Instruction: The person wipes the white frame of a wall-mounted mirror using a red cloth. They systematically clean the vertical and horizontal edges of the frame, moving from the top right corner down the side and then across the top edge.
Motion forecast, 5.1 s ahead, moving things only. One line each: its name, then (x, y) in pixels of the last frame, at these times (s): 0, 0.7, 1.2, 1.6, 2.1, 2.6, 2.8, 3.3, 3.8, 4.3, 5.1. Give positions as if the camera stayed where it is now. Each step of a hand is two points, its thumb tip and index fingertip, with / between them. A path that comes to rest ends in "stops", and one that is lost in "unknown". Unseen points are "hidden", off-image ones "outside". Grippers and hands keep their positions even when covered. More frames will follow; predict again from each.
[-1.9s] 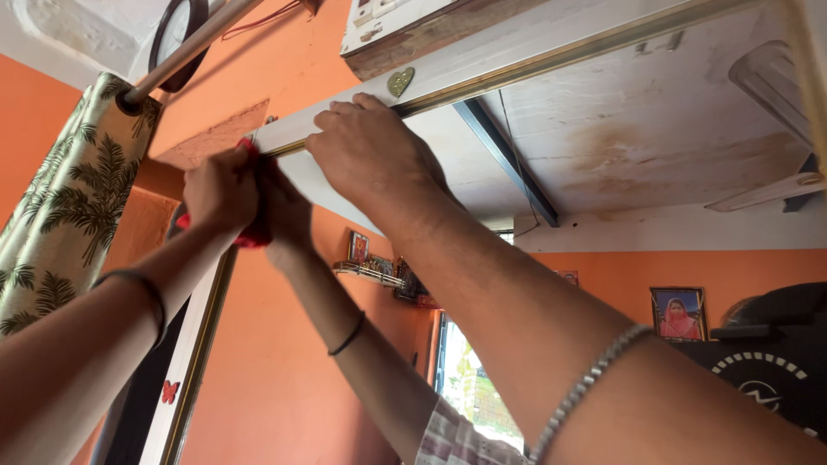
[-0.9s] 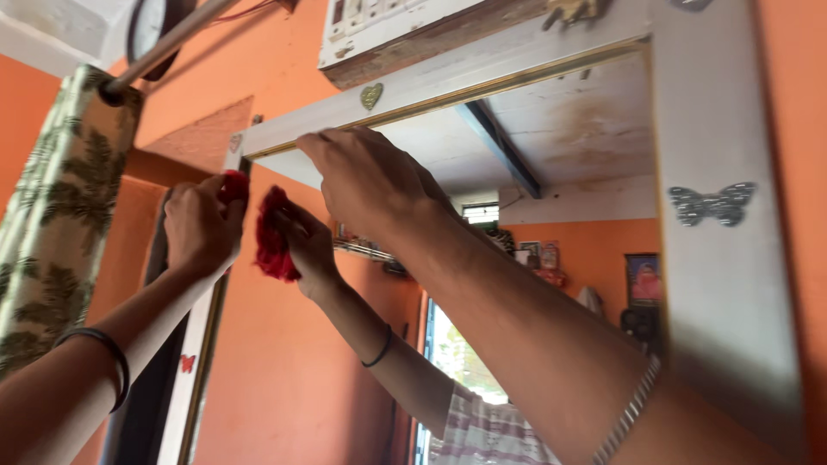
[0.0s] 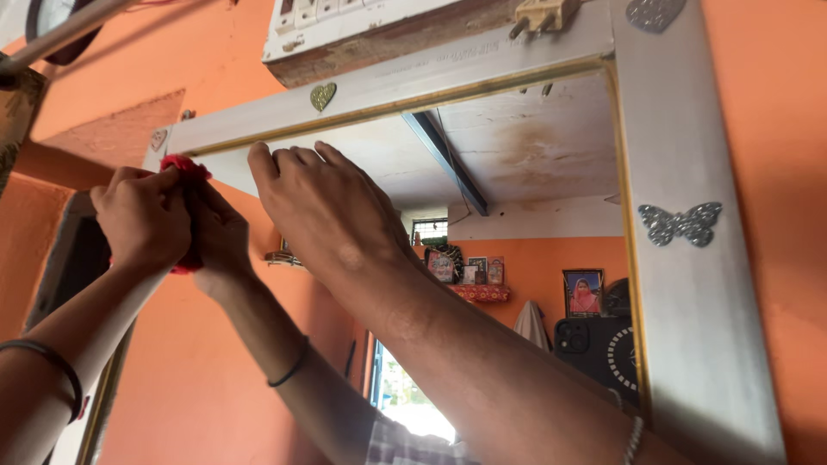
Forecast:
red cloth: (178, 194) (314, 171) (229, 178) (198, 171) (156, 162) (143, 160) (146, 158) (131, 207) (44, 242) (64, 196) (177, 212)
left hand: (176, 188)/(180, 179) (367, 174)/(368, 165) (238, 184)/(242, 163) (358, 195)/(360, 178) (190, 180)/(199, 165) (151, 170)/(160, 161) (150, 177)/(163, 161) (143, 230)/(154, 201) (27, 195)/outside outside (147, 189)/(167, 162)
right hand: (300, 198)/(276, 154) (385, 150)/(349, 116) (372, 170)/(347, 131) (351, 164)/(320, 110) (220, 176)/(190, 153) (208, 191)/(194, 168) (210, 199)/(204, 176) (197, 197)/(192, 179) (74, 222)/(141, 248) (106, 200)/(137, 180) (256, 207)/(240, 144)

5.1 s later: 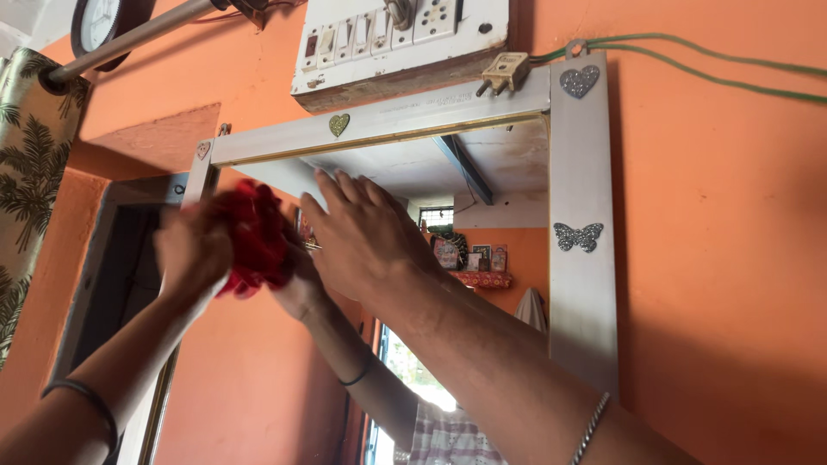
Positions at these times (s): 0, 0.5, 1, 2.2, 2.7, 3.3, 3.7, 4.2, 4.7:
red cloth: (243, 238) (240, 224) (307, 193) (249, 223) (306, 217) (235, 276) (249, 177) (208, 273) (210, 195)
left hand: (222, 221)/(234, 195) (247, 203)/(232, 199) (321, 225)/(325, 188) (238, 226)/(257, 196) (349, 237)/(358, 217) (226, 255)/(233, 238) (254, 204)/(255, 190) (192, 266)/(206, 233) (204, 213)/(212, 181)
right hand: (322, 246)/(310, 195) (330, 258)/(333, 199) (339, 254)/(349, 173) (342, 223)/(333, 176) (348, 220)/(343, 176) (339, 229)/(328, 214) (260, 233)/(250, 203) (267, 228)/(257, 216) (264, 228)/(262, 212)

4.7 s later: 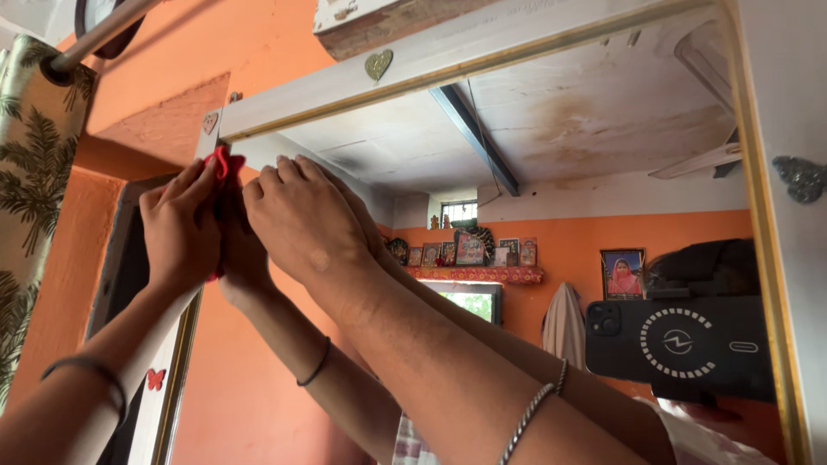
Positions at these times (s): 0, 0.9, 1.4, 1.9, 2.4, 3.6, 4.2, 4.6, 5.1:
red cloth: (216, 181) (193, 208) (195, 148) (170, 226) (196, 247) (193, 311) (185, 312) (231, 200) (228, 185)
left hand: (210, 201)/(217, 165) (190, 201)/(192, 182) (176, 130)/(189, 128) (191, 203)/(198, 183) (186, 230)/(173, 200) (183, 309)/(175, 281) (155, 300)/(168, 281) (231, 235)/(246, 206) (249, 210)/(227, 185)
right hand: (275, 213)/(272, 195) (252, 208)/(257, 200) (264, 212)/(266, 203) (264, 215)/(267, 202) (262, 258)/(259, 241) (267, 263)/(268, 252) (190, 294)/(229, 275) (234, 236)/(248, 221) (309, 224)/(293, 153)

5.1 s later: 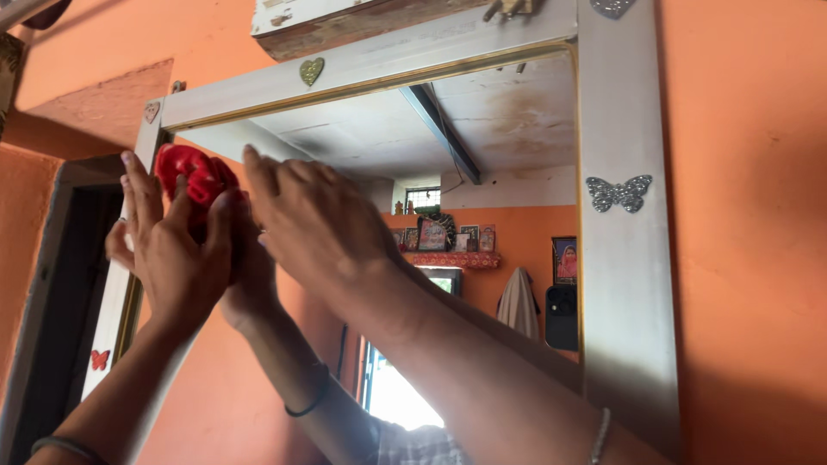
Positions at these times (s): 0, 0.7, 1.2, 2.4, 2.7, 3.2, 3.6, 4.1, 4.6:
red cloth: (191, 181) (249, 134) (153, 170) (187, 247) (325, 203) (210, 183) (374, 173) (249, 159) (404, 128)
left hand: (215, 206)/(190, 180) (269, 178)/(264, 146) (162, 170)/(159, 152) (200, 234)/(191, 221) (334, 247)/(329, 211) (224, 211)/(224, 186) (377, 249)/(375, 212) (255, 196)/(257, 163) (420, 188)/(410, 134)
right hand: (278, 223)/(260, 150) (261, 201)/(256, 126) (258, 199)/(256, 142) (330, 310)/(321, 230) (361, 290)/(347, 223) (351, 291)/(340, 226) (369, 267)/(365, 192) (367, 266)/(369, 202) (399, 217)/(396, 157)

